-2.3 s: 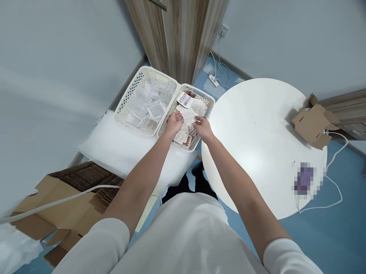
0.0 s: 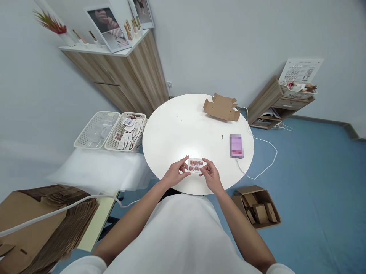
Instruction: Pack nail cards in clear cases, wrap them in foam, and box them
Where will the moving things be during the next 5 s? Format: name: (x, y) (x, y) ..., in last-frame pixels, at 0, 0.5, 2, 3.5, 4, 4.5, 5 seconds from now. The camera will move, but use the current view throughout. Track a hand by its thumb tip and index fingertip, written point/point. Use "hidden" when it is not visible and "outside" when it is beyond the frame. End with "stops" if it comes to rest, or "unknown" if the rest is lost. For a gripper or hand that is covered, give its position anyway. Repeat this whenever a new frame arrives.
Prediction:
white card of pink press-on nails: (196, 164) (174, 154) (154, 146) (154, 143) stops
clear hinged plastic case: hidden hidden hidden hidden hidden (91, 139) (122, 141)
left hand: (189, 173)/(190, 157) (169, 160)/(169, 147) (148, 153)/(150, 145) (92, 153)/(90, 151) (89, 142)/(88, 136) (85, 139)/(85, 134) (117, 140)/(118, 136)
right hand: (202, 169)/(203, 159) (180, 155)/(181, 148) (154, 152)/(161, 145) (116, 143)/(117, 141) (92, 144)/(99, 136) (92, 140)/(97, 133) (128, 137)/(133, 136)

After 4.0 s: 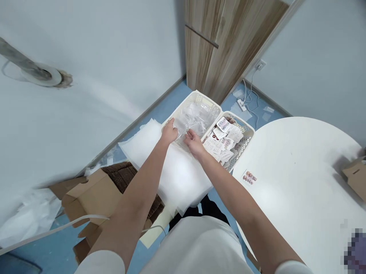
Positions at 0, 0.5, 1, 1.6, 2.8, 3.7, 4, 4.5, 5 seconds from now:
clear hinged plastic case: hidden (182, 131) (246, 186) outside outside outside outside outside outside
left hand: (176, 129)/(175, 119) (175, 127)/(177, 118) (245, 186)/(240, 173) outside/(307, 248) outside/(309, 255) outside outside outside outside
right hand: (183, 140)/(188, 128) (186, 137)/(190, 125) (264, 195)/(262, 187) outside outside outside outside outside outside

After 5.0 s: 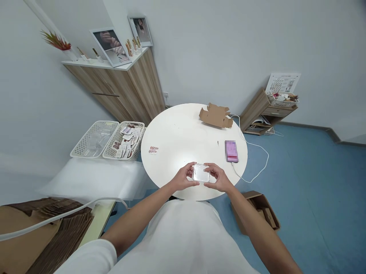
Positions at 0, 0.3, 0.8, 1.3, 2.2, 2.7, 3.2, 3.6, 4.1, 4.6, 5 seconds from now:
white card of pink press-on nails: (153, 150) (153, 150) (153, 150) (153, 150) (153, 150) (153, 150) (153, 150) (153, 150) (154, 151) (160, 157) (186, 166)
clear hinged plastic case: (201, 173) (203, 173) (207, 168) (206, 162) (195, 167) (192, 164) stops
left hand: (200, 185)/(198, 164) (202, 184)/(200, 165) (203, 176)/(200, 160) (201, 175)/(200, 167) (190, 175)/(187, 172) (187, 174)/(185, 169) (175, 173)/(175, 167) (148, 156)/(146, 145) (149, 155)/(151, 147) (155, 162)/(157, 152) (180, 171)/(183, 161)
right hand: (206, 185)/(205, 172) (209, 186)/(207, 172) (214, 179)/(212, 167) (215, 155)/(210, 157) (202, 178)/(199, 171) (198, 177)/(196, 169) (200, 175)/(201, 168) (161, 159)/(163, 150) (158, 156)/(159, 148) (164, 162)/(165, 151) (190, 173)/(191, 161)

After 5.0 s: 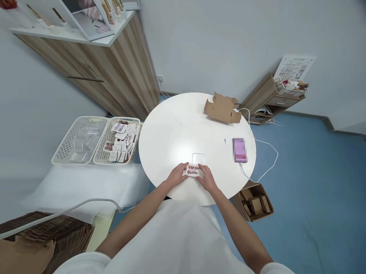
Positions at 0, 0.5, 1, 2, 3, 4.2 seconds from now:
white card of pink press-on nails: (193, 170) (198, 172) (199, 172) (203, 178) (208, 174) (197, 174)
clear hinged plastic case: (198, 164) (198, 164) (199, 167) (203, 172) (207, 173) (197, 174)
left hand: (187, 176)/(190, 164) (192, 179)/(193, 167) (189, 182)/(190, 170) (197, 180)/(194, 175) (199, 175)/(199, 173) (193, 179)/(188, 171)
right hand: (197, 177)/(198, 165) (203, 178)/(202, 168) (206, 181)/(205, 169) (209, 166)/(205, 167) (212, 176)/(211, 169) (203, 177)/(203, 171)

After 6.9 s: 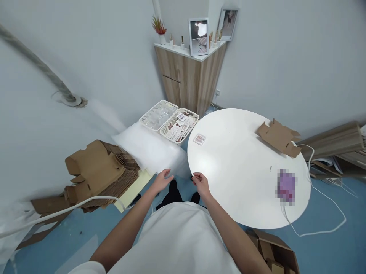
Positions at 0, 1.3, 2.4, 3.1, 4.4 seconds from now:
white foam sheet: (150, 149) (141, 144) (149, 141) (226, 165) (231, 172)
left hand: (174, 175)/(171, 169) (154, 154)/(149, 148) (152, 150)/(143, 148) (212, 161)/(205, 146) (217, 185)/(220, 175)
right hand: (194, 176)/(194, 174) (151, 142)/(162, 138) (170, 134)/(168, 130) (247, 194)/(245, 189) (236, 195)/(237, 185)

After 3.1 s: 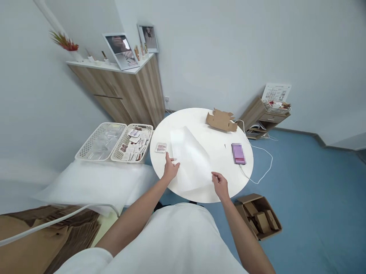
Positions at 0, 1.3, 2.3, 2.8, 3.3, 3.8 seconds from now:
white card of pink press-on nails: (161, 148) (161, 148) (162, 151) (168, 155) (198, 174) (197, 177)
clear hinged plastic case: (161, 148) (161, 148) (162, 151) (168, 155) (198, 173) (197, 177)
white foam sheet: (192, 160) (200, 163) stops
left hand: (178, 163)/(166, 152) (192, 181)/(192, 171) (158, 153)/(154, 146) (160, 153)/(162, 149) (192, 174)/(195, 169) (195, 186)/(196, 179)
right hand: (214, 175)/(211, 173) (210, 181)/(207, 172) (166, 153)/(168, 148) (170, 156)/(171, 150) (206, 178)/(205, 171) (205, 189)/(202, 184)

